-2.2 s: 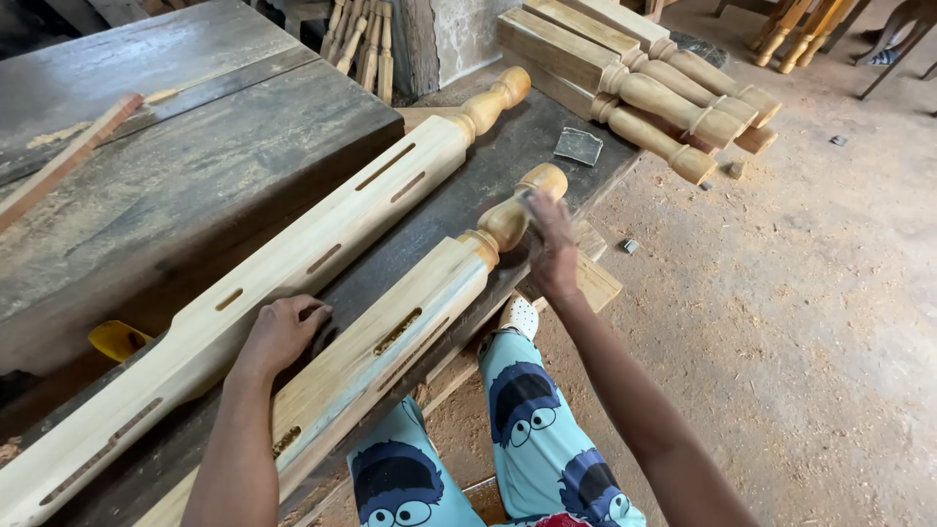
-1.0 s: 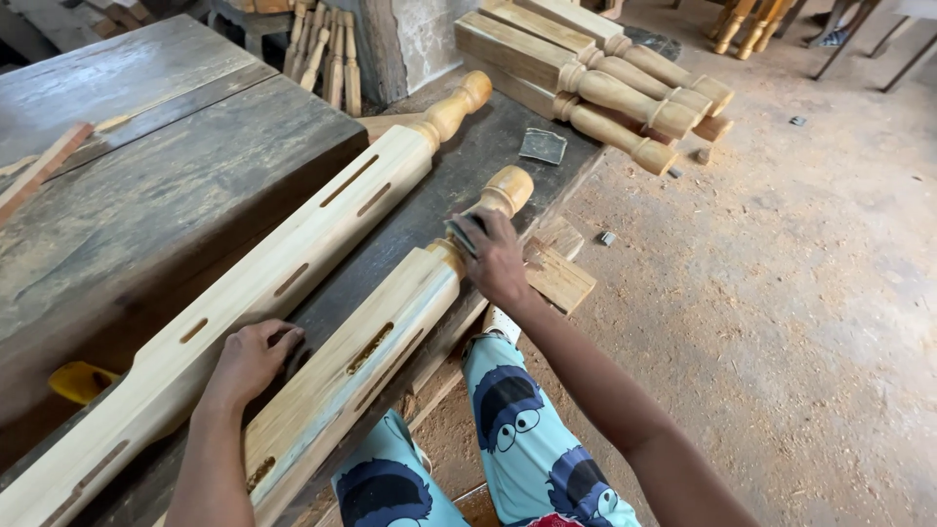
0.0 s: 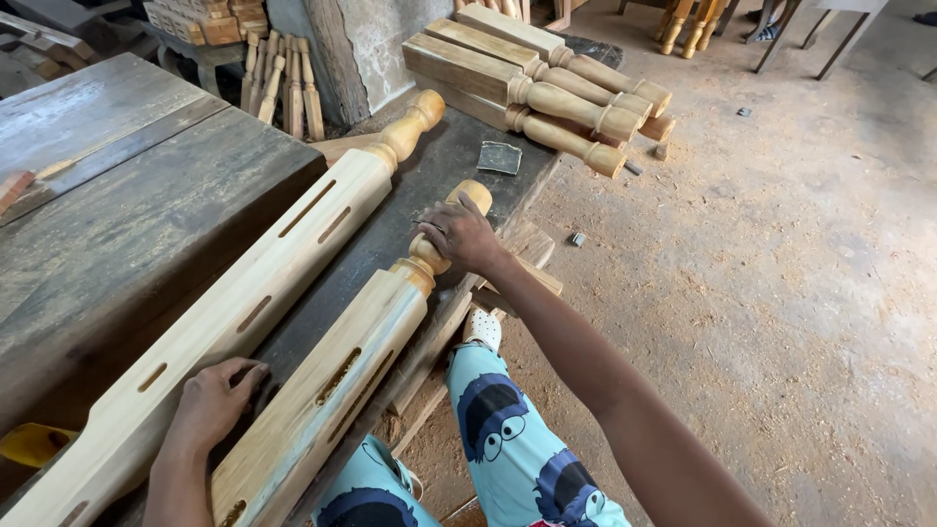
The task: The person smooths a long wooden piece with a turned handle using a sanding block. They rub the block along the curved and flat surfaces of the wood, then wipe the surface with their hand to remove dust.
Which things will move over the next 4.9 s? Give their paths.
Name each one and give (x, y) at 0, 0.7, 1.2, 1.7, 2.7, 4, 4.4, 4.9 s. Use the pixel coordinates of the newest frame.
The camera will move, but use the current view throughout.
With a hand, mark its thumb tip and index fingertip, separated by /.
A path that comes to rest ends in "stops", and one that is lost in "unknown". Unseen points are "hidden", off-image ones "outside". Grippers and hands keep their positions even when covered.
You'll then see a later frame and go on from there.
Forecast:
dark grey sanding block: (429, 227) (424, 224) (420, 220) (418, 220) (418, 245) (392, 250) (398, 253) (380, 244)
right hand: (421, 230)/(423, 219) (413, 234)/(406, 218) (408, 227)/(404, 209) (409, 227)/(404, 210) (411, 262)/(397, 232) (384, 259)/(380, 219) (386, 273)/(377, 231) (378, 271)/(366, 241)

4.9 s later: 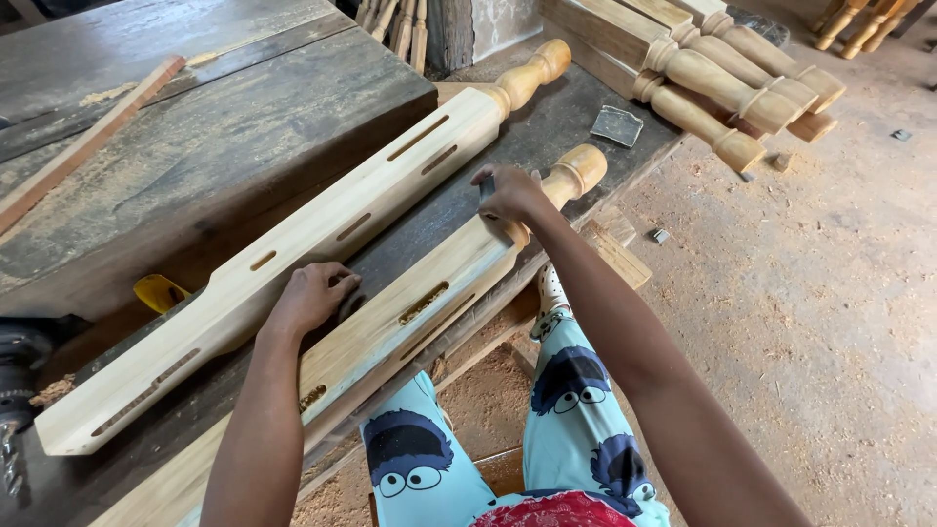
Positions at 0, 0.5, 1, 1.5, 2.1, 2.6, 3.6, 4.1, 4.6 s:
dark grey sanding block: (488, 187) (493, 194) (517, 212) (536, 233) (517, 222) (519, 217) (464, 177) (469, 177) (518, 223)
right hand: (479, 214)/(474, 182) (485, 207)/(482, 173) (507, 216)/(514, 177) (524, 236)/(551, 199) (505, 229)/(507, 212) (513, 223)/(507, 203) (486, 186)/(483, 183) (486, 201)/(488, 205) (512, 228)/(505, 209)

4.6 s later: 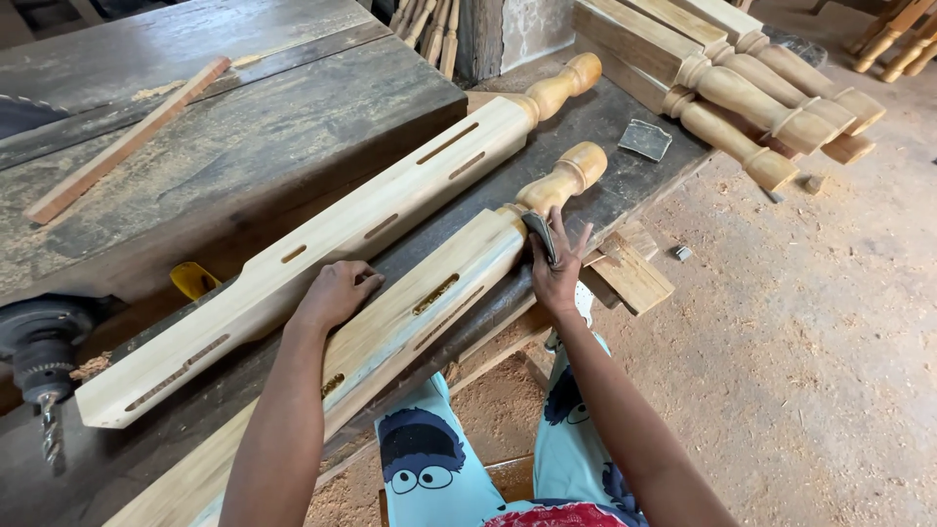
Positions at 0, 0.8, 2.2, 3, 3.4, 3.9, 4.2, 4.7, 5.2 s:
long wooden leg with turned end: (411, 307) (412, 309) (416, 306) (416, 309) (418, 305) (416, 294) (415, 275) (410, 303) (419, 306)
dark grey sanding block: (540, 234) (480, 189) (503, 197) (478, 193) (483, 181) (482, 170) (503, 163) (530, 193) (553, 212)
left hand: (380, 278)/(373, 278) (379, 278)/(376, 278) (390, 278)/(380, 276) (392, 312)/(368, 292) (357, 393)/(303, 341) (360, 384)/(308, 323) (366, 363)/(325, 305) (380, 369)/(334, 326) (383, 368)/(350, 332)
right hand: (534, 239)/(528, 220) (508, 192)/(504, 200) (491, 212)/(510, 215) (487, 213)/(492, 207) (486, 208)/(498, 188) (489, 197)/(498, 177) (502, 186)/(509, 153) (529, 204)/(537, 172) (549, 214)/(558, 191)

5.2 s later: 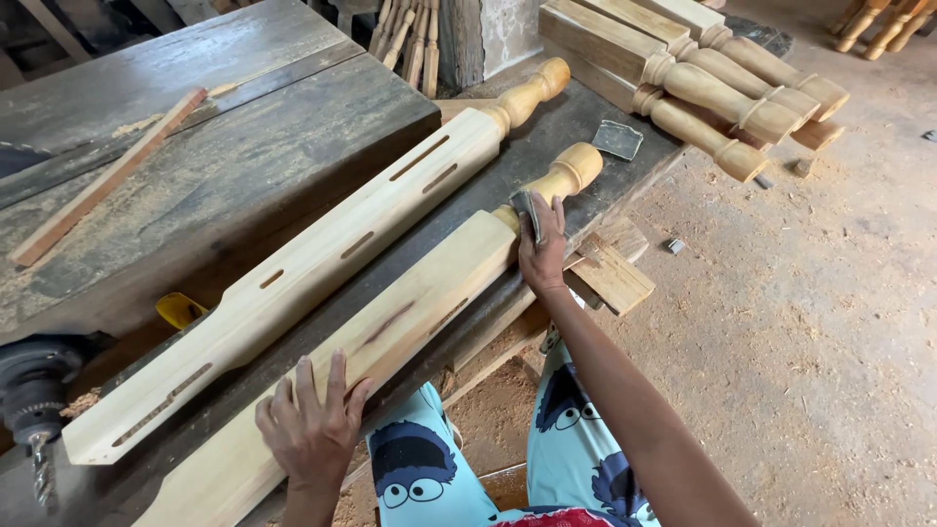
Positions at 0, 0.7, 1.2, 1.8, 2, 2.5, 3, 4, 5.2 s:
dark grey sanding block: (529, 215) (539, 234) (522, 216) (480, 200) (484, 194) (535, 237) (522, 222) (505, 205) (490, 202)
left hand: (368, 383)/(332, 351) (380, 266)/(369, 261) (397, 273)/(393, 273) (388, 267)/(384, 268) (386, 268)/(382, 271) (384, 266)/(379, 277) (388, 267)/(382, 280) (389, 267)/(383, 275) (387, 274)/(384, 275)
right hand: (525, 217)/(532, 193) (534, 231)/(530, 210) (514, 224)/(513, 202) (502, 203)/(501, 206) (499, 210)/(507, 218) (535, 239)/(526, 207) (529, 230)/(513, 199) (512, 219)/(505, 193) (510, 217)/(509, 213)

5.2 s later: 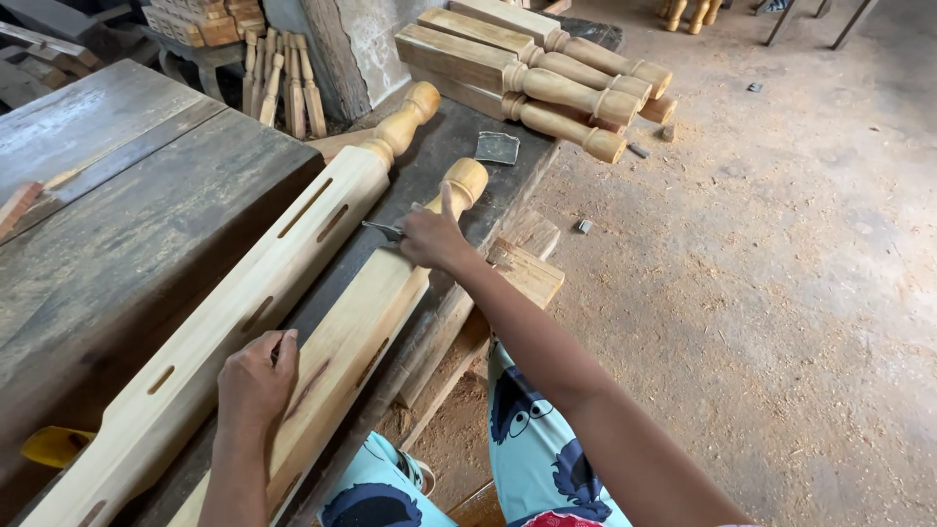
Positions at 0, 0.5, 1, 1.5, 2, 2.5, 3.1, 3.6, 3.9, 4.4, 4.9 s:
dark grey sanding block: (385, 231) (368, 238) (379, 231) (428, 266) (424, 258) (419, 251) (375, 225) (381, 220) (390, 231) (418, 246) (430, 245)
right hand: (408, 241)/(407, 238) (387, 237)/(390, 240) (408, 246)/(396, 229) (436, 273)/(419, 238) (425, 267)/(417, 238) (426, 259)/(412, 237) (396, 239)/(398, 240) (396, 241)/(393, 226) (408, 246)/(399, 233) (417, 260)/(403, 232) (426, 252)/(413, 229)

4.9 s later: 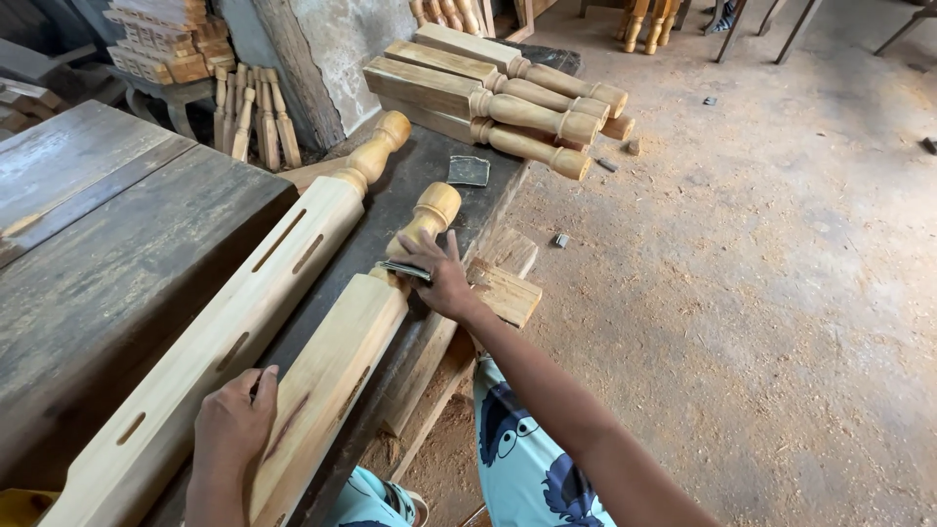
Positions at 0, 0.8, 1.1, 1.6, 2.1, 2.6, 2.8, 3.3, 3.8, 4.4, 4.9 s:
dark grey sanding block: (406, 271) (392, 268) (366, 262) (359, 262) (400, 275) (416, 292) (416, 291) (374, 267) (356, 265) (377, 267) (408, 284)
right hand: (402, 279)/(387, 256) (388, 283)/(376, 257) (390, 262)/(383, 269) (385, 264)/(376, 268) (407, 287)/(384, 259) (420, 303)/(409, 262) (414, 299)/(406, 260) (364, 274)/(364, 245) (341, 266)/(378, 277) (372, 278)/(380, 255) (413, 295)/(403, 260)

